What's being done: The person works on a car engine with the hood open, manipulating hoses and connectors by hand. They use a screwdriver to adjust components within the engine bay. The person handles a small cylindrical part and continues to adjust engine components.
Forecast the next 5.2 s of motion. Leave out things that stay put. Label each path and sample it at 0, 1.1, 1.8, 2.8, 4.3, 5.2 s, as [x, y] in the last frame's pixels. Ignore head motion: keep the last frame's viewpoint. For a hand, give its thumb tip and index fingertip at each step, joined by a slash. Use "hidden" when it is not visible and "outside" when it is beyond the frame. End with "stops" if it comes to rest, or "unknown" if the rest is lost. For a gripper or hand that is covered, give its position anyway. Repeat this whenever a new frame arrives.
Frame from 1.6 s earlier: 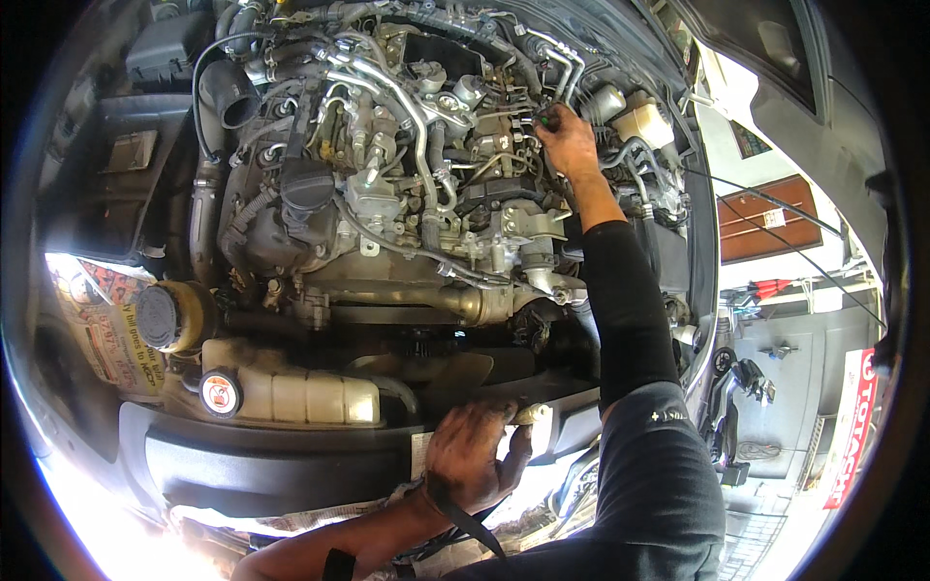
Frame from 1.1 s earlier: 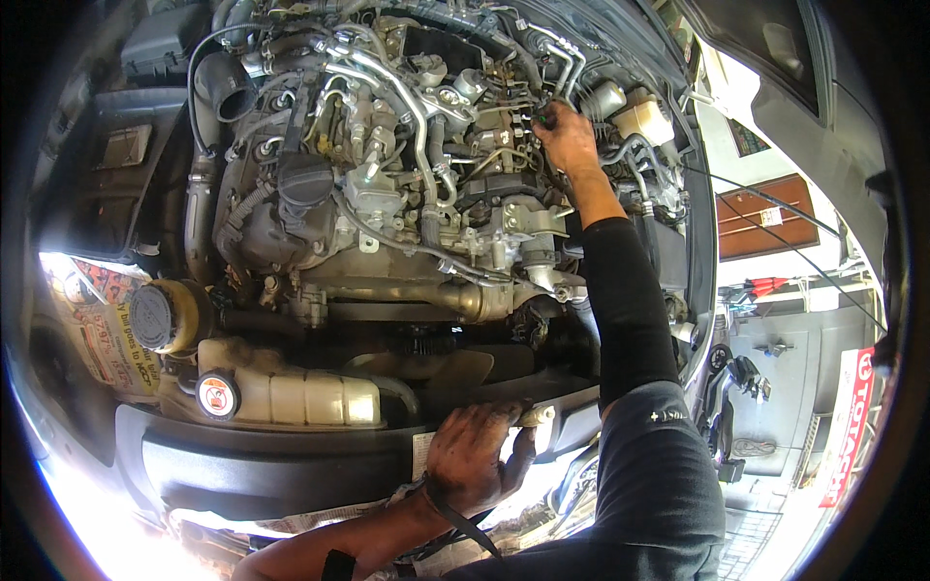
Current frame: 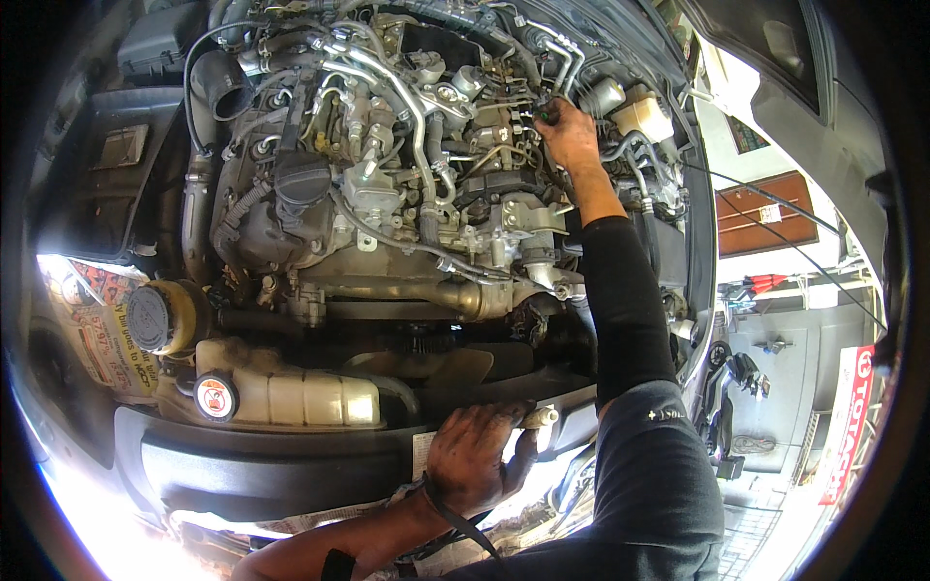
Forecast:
small cream tube with white nozzle: [538, 418] [482, 199] [485, 208] [487, 213] [498, 210] [505, 212]
green-handled screwdriver: [548, 113] [551, 111] [549, 112] [547, 116] [553, 183] [555, 181]
left hand: [530, 431]/[520, 413] [488, 211]/[469, 202] [483, 227]/[466, 215] [483, 233]/[465, 221] [489, 231]/[477, 209] [499, 227]/[482, 221]
right hand: [539, 121]/[550, 107] [536, 112]/[551, 108] [537, 117]/[551, 109] [532, 122]/[551, 108] [543, 199]/[545, 176] [558, 192]/[553, 178]

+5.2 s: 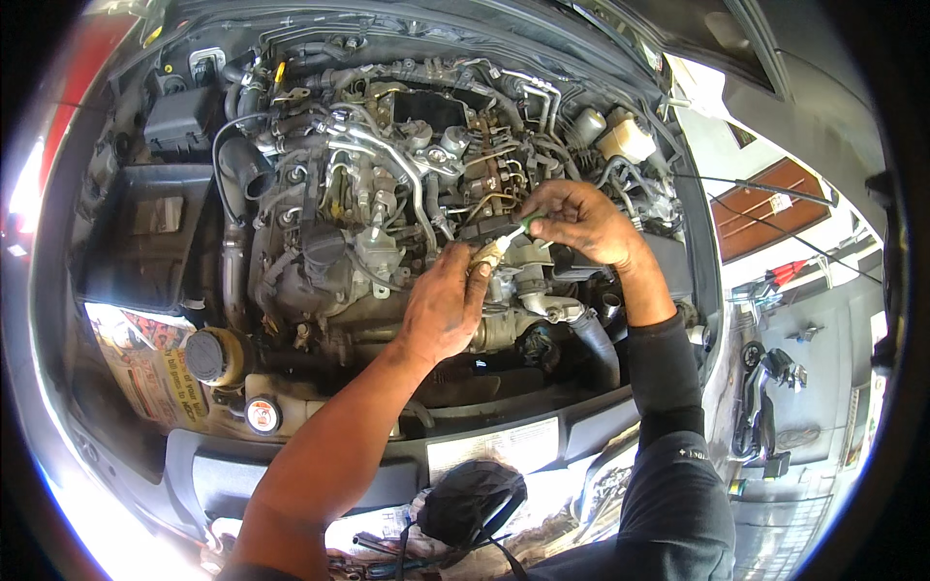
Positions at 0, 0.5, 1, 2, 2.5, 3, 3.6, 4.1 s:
small cream tube with white nozzle: [490, 254] [488, 277] [489, 278] [492, 279] stops
green-handled screwdriver: [529, 221] [527, 120] [516, 124] stops
left hand: [485, 267]/[472, 263] [482, 290]/[473, 274] [482, 293]/[479, 274] [485, 295]/[478, 274] stops
right hand: [531, 230]/[528, 219] [517, 127]/[528, 117] [507, 130]/[519, 115] stops

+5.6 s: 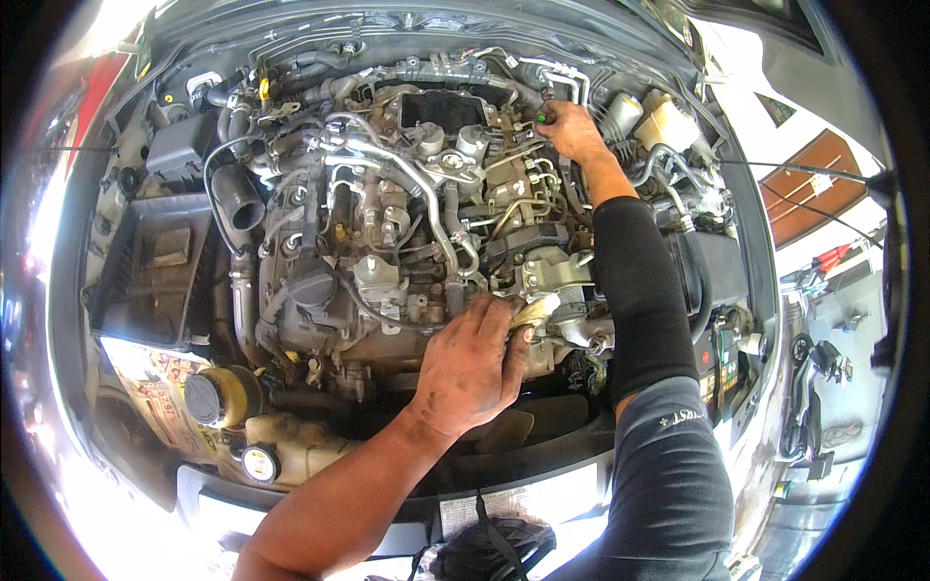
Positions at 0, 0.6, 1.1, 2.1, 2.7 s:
small cream tube with white nozzle: [535, 311] [537, 311] [538, 312] [555, 308] [557, 309]
left hand: [521, 337]/[509, 307] [522, 338]/[509, 304] [525, 336]/[509, 305] [543, 335]/[528, 307] [540, 334]/[528, 309]
right hand: [535, 128]/[544, 111] [537, 126]/[542, 113] [545, 122]/[554, 107] [550, 118]/[558, 105] [550, 119]/[560, 99]

